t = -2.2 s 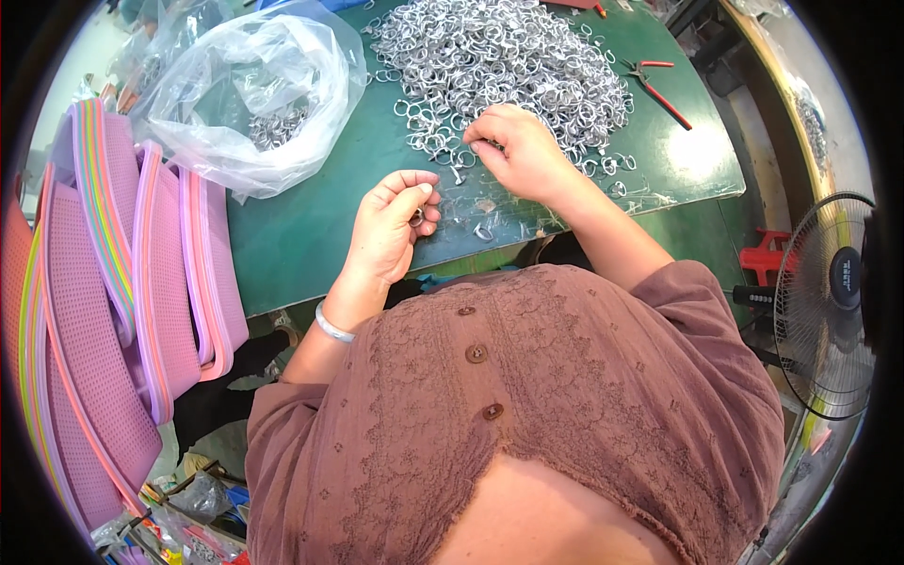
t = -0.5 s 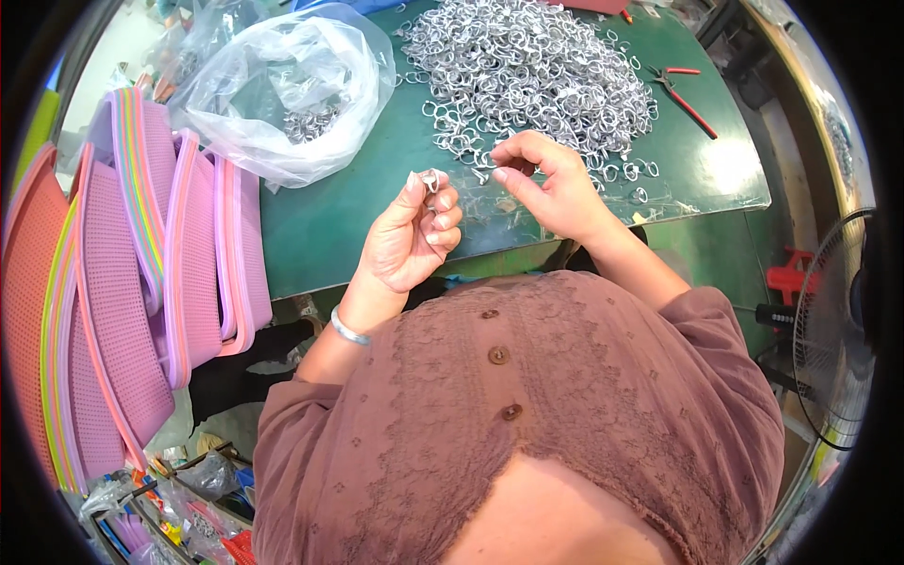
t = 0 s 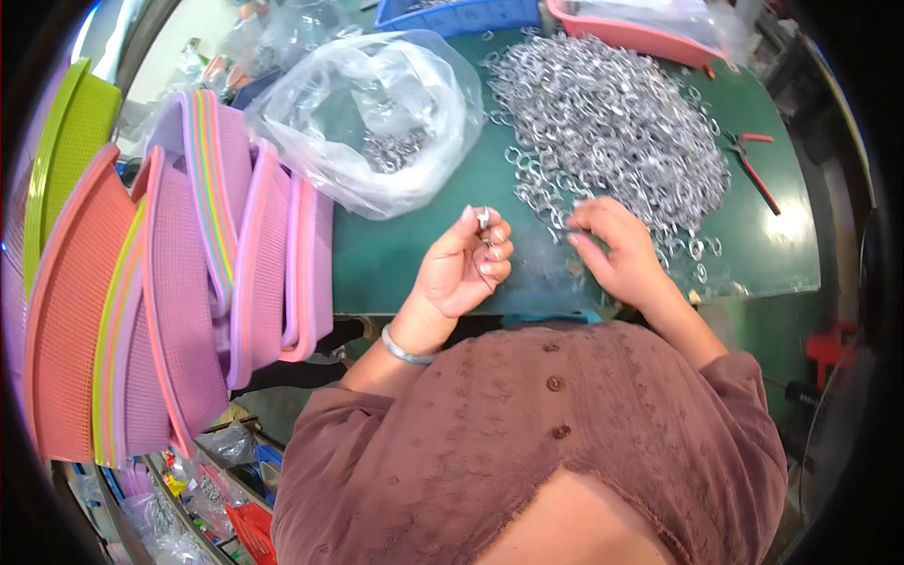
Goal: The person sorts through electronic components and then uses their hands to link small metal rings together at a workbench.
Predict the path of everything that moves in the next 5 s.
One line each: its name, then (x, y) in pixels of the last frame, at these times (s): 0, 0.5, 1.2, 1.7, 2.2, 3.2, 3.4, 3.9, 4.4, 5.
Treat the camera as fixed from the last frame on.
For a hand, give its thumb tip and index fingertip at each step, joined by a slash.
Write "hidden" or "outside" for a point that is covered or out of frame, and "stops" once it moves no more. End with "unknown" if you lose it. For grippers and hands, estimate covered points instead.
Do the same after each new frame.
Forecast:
bunch of silver rings: (486, 239) (496, 224) (498, 222) (485, 242) (488, 240) stops
silver metal ring: (483, 218) (504, 203) (510, 193) (496, 213) (499, 212) (499, 219) (497, 215) (495, 211) (501, 216) (502, 217)
left hand: (466, 207)/(490, 222) (490, 190)/(500, 205) (496, 188)/(506, 200) (485, 206)/(496, 219) stops
right hand: (581, 240)/(582, 228) (561, 220)/(555, 194) (533, 205)/(521, 179) (517, 215)/(507, 196) (517, 215)/(507, 196) unknown

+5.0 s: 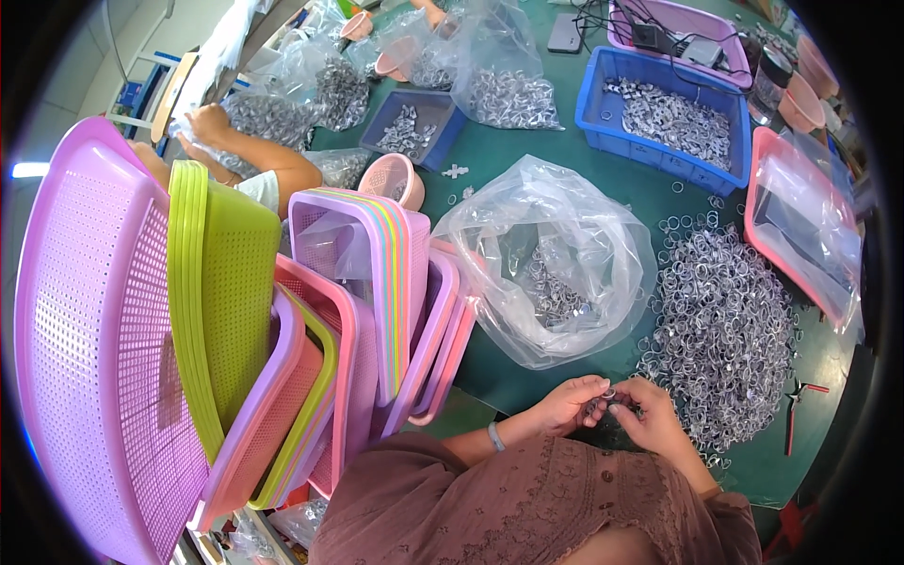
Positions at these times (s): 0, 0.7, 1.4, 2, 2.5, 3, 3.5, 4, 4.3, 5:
bunch of silver rings: (592, 408) (614, 414) (600, 459) (601, 448) (606, 437) (599, 429) (594, 420) (603, 433) (602, 444) hidden
silver metal ring: (609, 395) (635, 402) (617, 460) (617, 447) (620, 426) (614, 419) (602, 408) hidden hidden hidden
left hand: (604, 379)/(606, 394) (629, 386)/(630, 396) (609, 444)/(614, 453) (612, 433)/(620, 443) (617, 419)/(622, 432) (609, 412)/(610, 420) (601, 406)/(606, 401) (614, 418)/(623, 417) (621, 432)/(627, 434) (624, 428)/(624, 426)
right hand: (618, 408)/(618, 391) (640, 414)/(644, 400) (621, 476)/(616, 470) (630, 464)/(625, 459) (636, 451)/(631, 445) (652, 425)/(654, 418) (651, 408)/(654, 408) (644, 431)/(644, 431) (637, 443)/(637, 443) (629, 439)/(630, 436)

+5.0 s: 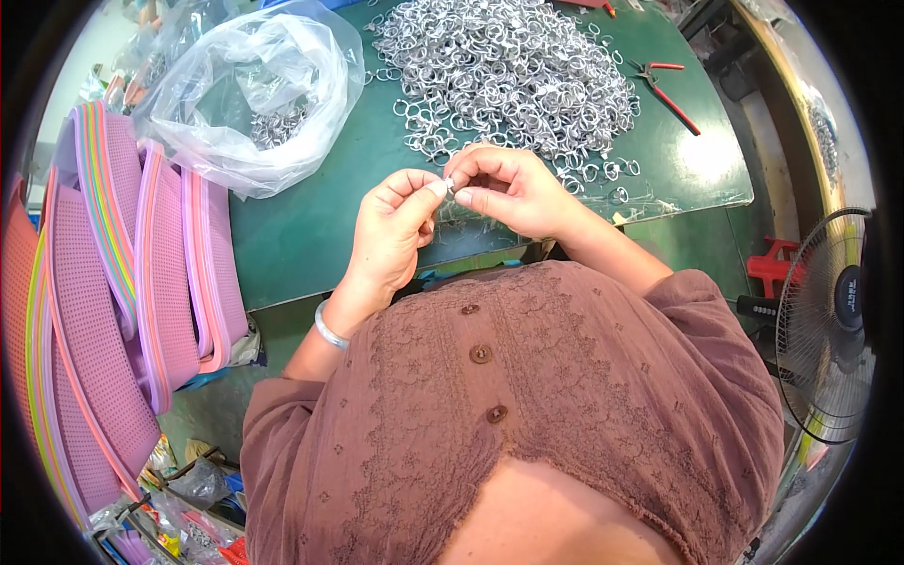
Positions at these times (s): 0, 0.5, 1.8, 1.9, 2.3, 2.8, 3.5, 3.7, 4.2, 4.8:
bunch of silver rings: hidden hidden hidden hidden hidden hidden (378, 199) (323, 171) hidden hidden
left hand: (440, 185)/(440, 187) (438, 179)/(438, 186) (441, 186)/(442, 183) (441, 186)/(444, 181) (437, 187)/(447, 178) (439, 189)/(444, 177) (365, 170)/(389, 167) (307, 144)/(328, 136) (267, 84)/(267, 75) (435, 168)/(430, 130)
right hand: (462, 195)/(459, 190) (458, 183)/(448, 178) (463, 182)/(455, 150) (463, 181)/(455, 149) (462, 182)/(451, 153) (464, 185)/(446, 162) outside outside (417, 140)/(416, 132) (446, 132)/(447, 146)

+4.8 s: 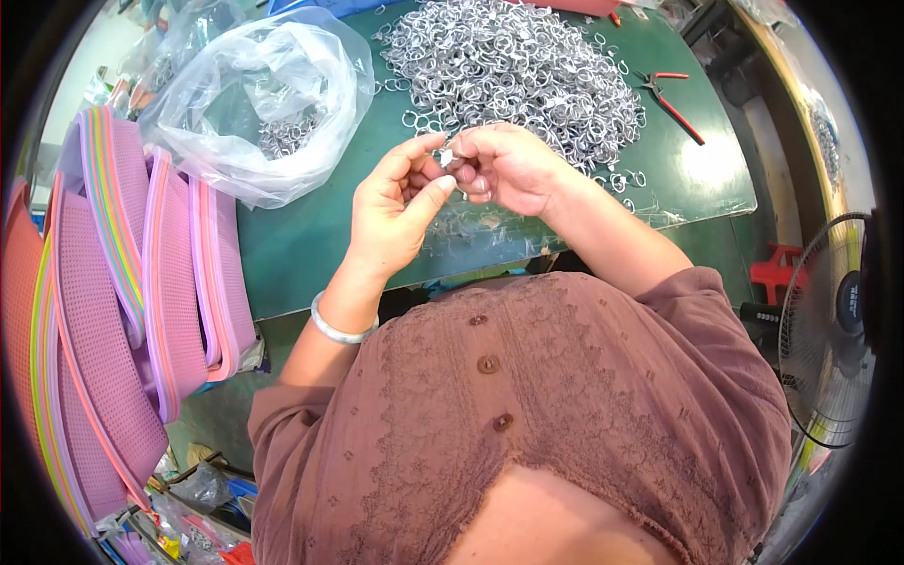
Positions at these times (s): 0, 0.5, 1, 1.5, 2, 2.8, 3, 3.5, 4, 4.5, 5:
silver metal ring: (446, 157) (454, 182) (457, 190) (459, 189) (437, 196) (432, 211) (433, 218) (436, 222) (438, 226) (438, 225) (429, 226)
silver metal ring: hidden hidden hidden hidden (464, 189) (470, 175) (468, 175) (466, 197) (457, 194) (452, 202) (437, 211)
left hand: (446, 181)/(441, 143) (462, 196)/(460, 164) (462, 202)/(460, 173) (458, 198)/(461, 175) (434, 201)/(429, 174) (434, 210)/(439, 186) (437, 214)/(448, 188) (453, 197)/(461, 199) (442, 190)/(452, 199) (435, 194)/(446, 204) (423, 200)/(434, 205)
right hand: (456, 144)/(458, 159) (464, 169)/(467, 181) (464, 176)/(470, 187) (466, 182)/(472, 193) (475, 176)/(474, 169) (473, 167)/(473, 175) (476, 165)/(474, 174) (469, 178)/(470, 193) (473, 170)/(469, 190) (470, 190)/(465, 187) (478, 168)/(467, 158)

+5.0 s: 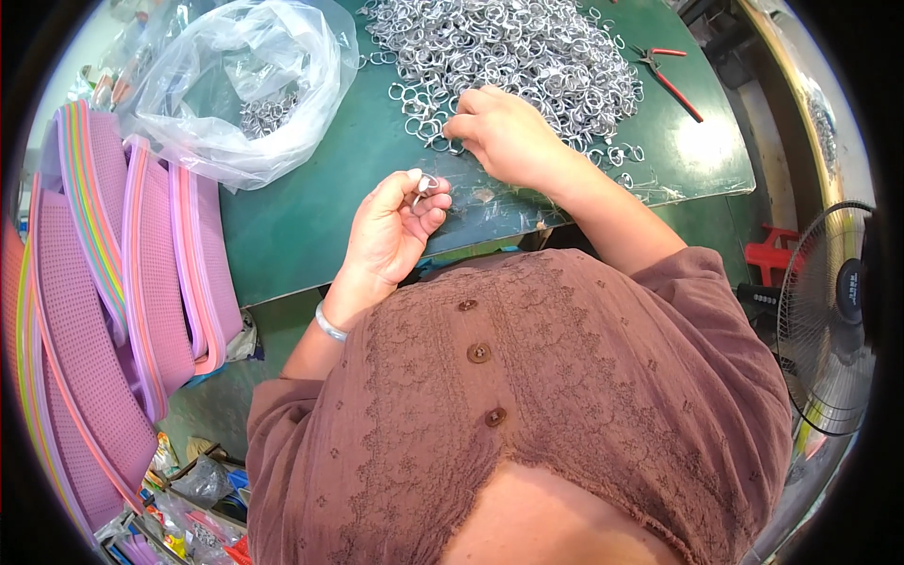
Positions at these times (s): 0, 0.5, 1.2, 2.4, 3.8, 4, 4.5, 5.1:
silver metal ring: (455, 145) (452, 147) (447, 156) (421, 193) hidden hidden hidden hidden
left hand: (411, 174)/(423, 179) (413, 167)/(429, 175) (429, 163)/(444, 165) (414, 177)/(422, 172) (439, 168)/(445, 156) (438, 169)/(443, 159) (433, 168)/(429, 167) (435, 164)/(438, 159)
right hand: (468, 140)/(457, 130) (467, 144)/(466, 136) (474, 163)/(460, 154) (461, 145)/(456, 138) (454, 171)/(442, 141) (463, 160)/(444, 137) (476, 143)/(451, 127) (465, 148)/(459, 152)

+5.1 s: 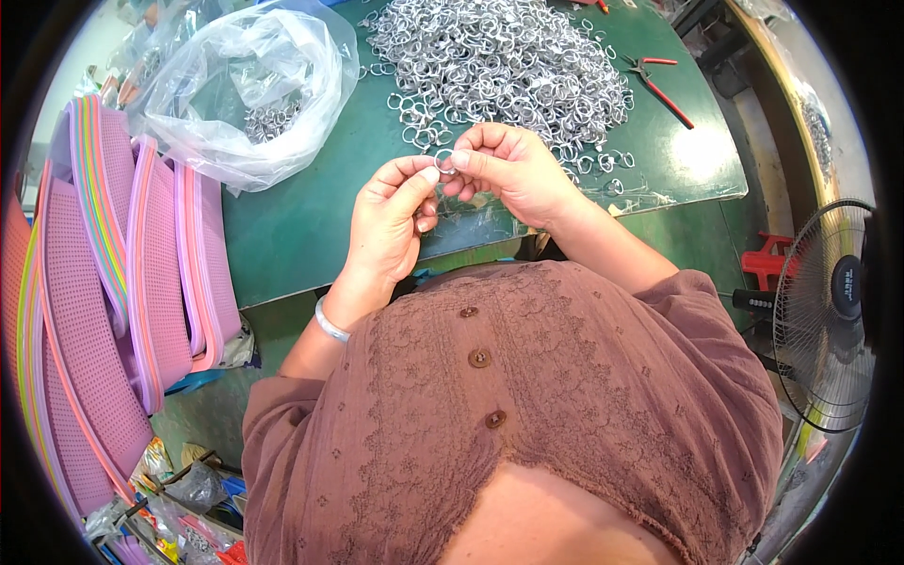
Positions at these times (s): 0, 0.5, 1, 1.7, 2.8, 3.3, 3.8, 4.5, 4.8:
silver metal ring: hidden hidden hidden hidden hidden (398, 214) (378, 214) (376, 212) (386, 201)
silver metal ring: hidden hidden hidden hidden hidden hidden hidden (408, 122) (408, 141)
left hand: (430, 170)/(433, 166) (431, 172)/(433, 168) (429, 175)/(435, 169) (440, 175)/(442, 167) (439, 174)/(450, 176) (401, 179)/(419, 180) (379, 194)/(388, 176) (371, 177)/(391, 173) (388, 166)/(402, 160)
right hand: (459, 155)/(453, 159) (453, 167)/(452, 173) (454, 168)/(455, 178) (464, 156)/(459, 162) (469, 155)/(461, 165) (450, 121)/(451, 127) (398, 7)/(392, 3) (420, 120)/(416, 115) (424, 142)/(419, 139)

